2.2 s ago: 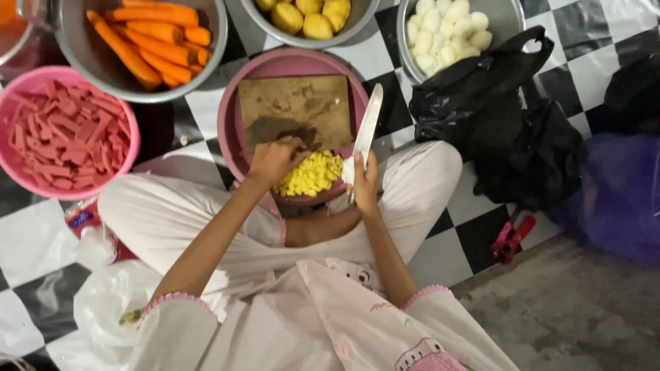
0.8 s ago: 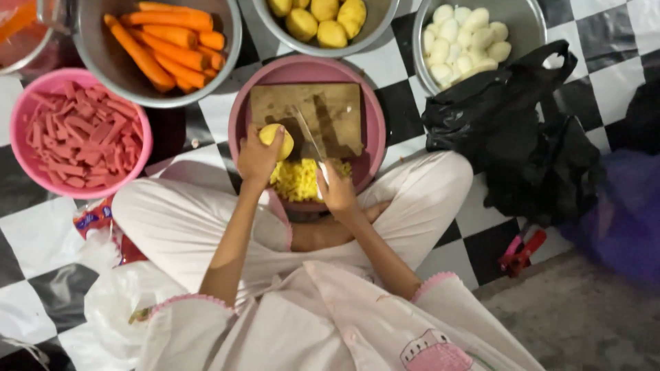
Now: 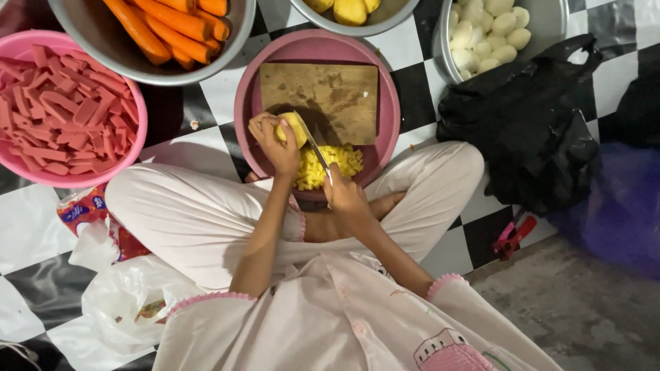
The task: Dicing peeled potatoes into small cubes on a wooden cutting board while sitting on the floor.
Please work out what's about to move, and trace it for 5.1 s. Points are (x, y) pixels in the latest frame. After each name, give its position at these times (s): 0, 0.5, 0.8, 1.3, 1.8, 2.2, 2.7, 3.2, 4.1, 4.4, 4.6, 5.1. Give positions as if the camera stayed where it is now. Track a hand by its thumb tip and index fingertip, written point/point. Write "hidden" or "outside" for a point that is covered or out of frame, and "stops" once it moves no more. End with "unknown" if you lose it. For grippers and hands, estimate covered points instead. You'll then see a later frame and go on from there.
kitchen knife with white handle: (316, 149) (302, 131) (306, 125) (308, 142) (301, 134) (304, 125) (302, 134) (297, 133) (310, 131) (309, 125) (310, 125) (305, 135)
peeled yellow potato: (291, 130) (293, 127) (291, 132) (290, 132) (290, 124) (289, 130) (289, 128) (289, 127) (299, 123) stops
left hand: (284, 119)/(280, 128) (284, 121)/(280, 133) (280, 124)/(279, 134) (277, 126)/(278, 130) (277, 121)/(279, 124) (273, 127)/(277, 125) (271, 126)/(274, 126) (271, 125)/(274, 125) (282, 120)/(287, 120) (282, 117)/(287, 118) (283, 116)/(287, 117) (285, 123)/(288, 118)
right hand: (325, 180)/(331, 166) (312, 157)/(316, 145) (316, 156)/(322, 144) (318, 173)/(324, 160) (309, 162)/(312, 149) (313, 159)/(321, 144) (312, 168)/(320, 155) (304, 158)/(311, 143) (320, 166)/(327, 154) (320, 160)/(326, 148) (319, 157)/(326, 144) (309, 152)/(317, 139)

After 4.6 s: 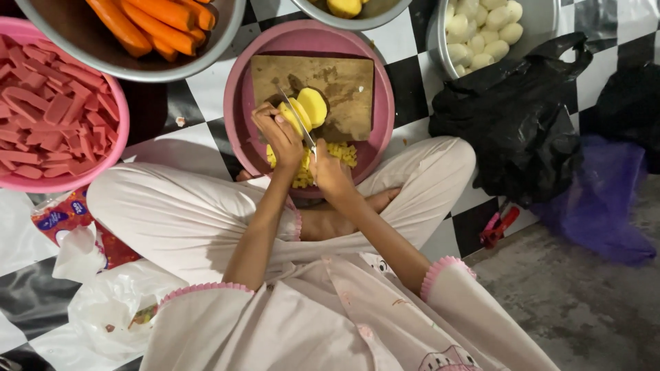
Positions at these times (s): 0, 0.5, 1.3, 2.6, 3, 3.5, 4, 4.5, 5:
kitchen knife with white handle: (301, 124) (297, 134) (297, 126) (290, 117) (286, 114) (285, 123) (292, 127) (291, 129) (290, 124)
left hand: (275, 117)/(279, 117) (277, 123)/(279, 118) (271, 119)/(274, 115) (267, 117)/(271, 114) (267, 118)/(271, 114) (264, 120)/(268, 117) (261, 118)/(265, 113) (261, 114)/(267, 111) (262, 112)/(267, 108)
right hand: (311, 157)/(318, 143) (301, 152)/(309, 138) (310, 160)/(313, 148) (304, 152)/(310, 139) (298, 149)/(309, 137) (293, 152)/(306, 136) (301, 167)/(310, 151) (301, 168)/(308, 157) (301, 161)/(309, 148)

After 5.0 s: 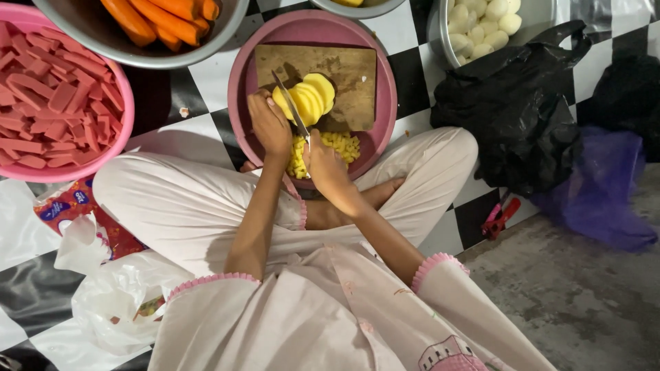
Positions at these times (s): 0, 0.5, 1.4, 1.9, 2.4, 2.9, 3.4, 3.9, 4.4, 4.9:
kitchen knife with white handle: (294, 111) (287, 109) (279, 102) (284, 96) (329, 107) (298, 126) (310, 113) (305, 109) (297, 105) (293, 109)
peeled yellow potato: (285, 103) (280, 104) (281, 106) (280, 107) (289, 104) (267, 111) (292, 115) (293, 118) (289, 115) (287, 114)
left hand: (266, 98)/(270, 96) (261, 100)/(266, 97) (262, 103)/(268, 101) (263, 100)/(265, 96) (298, 104)/(276, 97) (274, 105)/(249, 96) (298, 132)/(283, 97) (299, 128)/(283, 100) (291, 118)/(282, 108) (290, 119)/(281, 106)
right hand: (305, 148)/(312, 137) (300, 146)/(307, 133) (288, 134)/(296, 129) (290, 133)/(301, 124) (330, 142)/(340, 130) (305, 154)/(313, 145) (316, 141)/(326, 127) (312, 144)/(322, 130) (310, 143)/(316, 131) (304, 144)/(314, 130)

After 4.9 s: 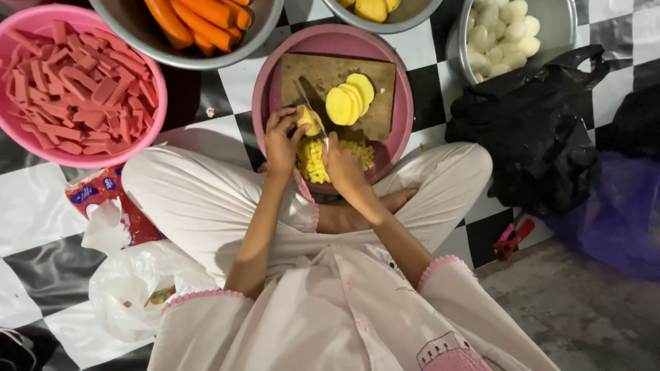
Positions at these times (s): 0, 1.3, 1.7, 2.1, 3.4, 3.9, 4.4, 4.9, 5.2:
kitchen knife with white handle: (312, 114) (307, 113) (304, 114) (302, 120) (342, 110) (317, 115) (323, 131) (343, 114) (347, 114)
left hand: (309, 124)/(301, 112) (306, 122)/(299, 113) (302, 121)/(295, 120) (303, 125)/(296, 124) (320, 117)/(312, 106) (317, 132)/(295, 108) (326, 143)/(332, 125) (317, 130)/(312, 126) (316, 135)/(294, 118)
right hand: (321, 148)/(331, 136) (312, 145)/(323, 134) (310, 150)/(322, 138) (314, 150)/(322, 141) (345, 143)/(353, 133) (323, 147)/(334, 137) (334, 151)/(343, 140) (348, 141)/(362, 130) (350, 143)/(364, 132)

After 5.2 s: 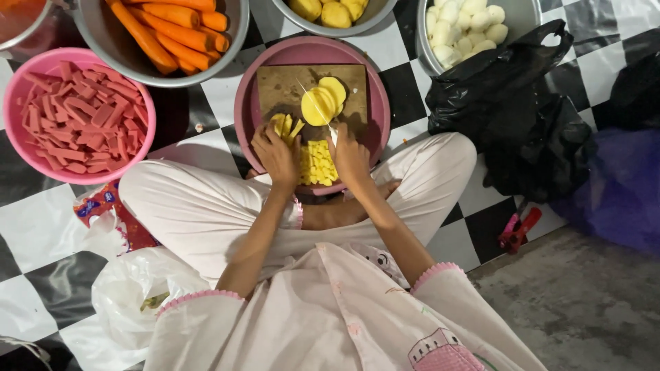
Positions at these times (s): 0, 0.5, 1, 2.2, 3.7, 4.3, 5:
kitchen knife with white handle: (321, 113) (312, 124) (302, 122) (294, 112) (289, 119) (284, 114) (290, 120)
left hand: (297, 137)/(272, 123) (295, 136)/(287, 108) (294, 121)/(276, 104) (296, 128)/(279, 108) (287, 126)/(276, 116) (286, 128)/(271, 112) (261, 108)/(257, 102)
right hand: (327, 141)/(340, 129) (317, 152)/(331, 141) (310, 152)/(319, 143) (300, 144)/(311, 133) (297, 151)/(308, 141) (293, 145)/(304, 136) (296, 151)/(310, 141)

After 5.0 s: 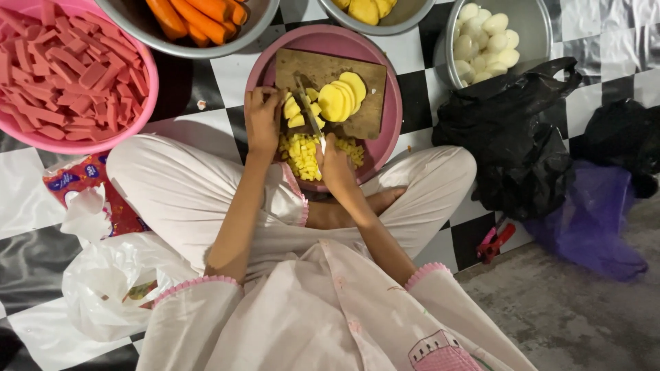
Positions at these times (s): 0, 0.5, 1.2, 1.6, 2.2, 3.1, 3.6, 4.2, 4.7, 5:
kitchen knife with white handle: (309, 113) (298, 113) (295, 108) (300, 108) (293, 114) (347, 126) (367, 127) (382, 128) stops
peeled yellow potato: (297, 109) (295, 112) (294, 108) (295, 111) (298, 113) (310, 111) (315, 135) (317, 155) stops
left hand: (280, 96)/(277, 89) (302, 126)/(286, 103) (300, 127)/(289, 111) (297, 123)/(284, 106) (297, 125)/(285, 109) (314, 109)/(296, 81) (325, 141)/(318, 124) (343, 148)/(333, 123) (363, 118)/(358, 79) (357, 114)/(344, 89)
right hand: (313, 147)/(325, 138) (302, 149)/(314, 139) (302, 142)/(313, 133) (304, 137)/(314, 127) (298, 148)/(308, 138) (350, 163)/(360, 150) (366, 164)/(376, 153) (375, 163)/(380, 155) (378, 161)/(386, 154) (377, 160)/(385, 153)

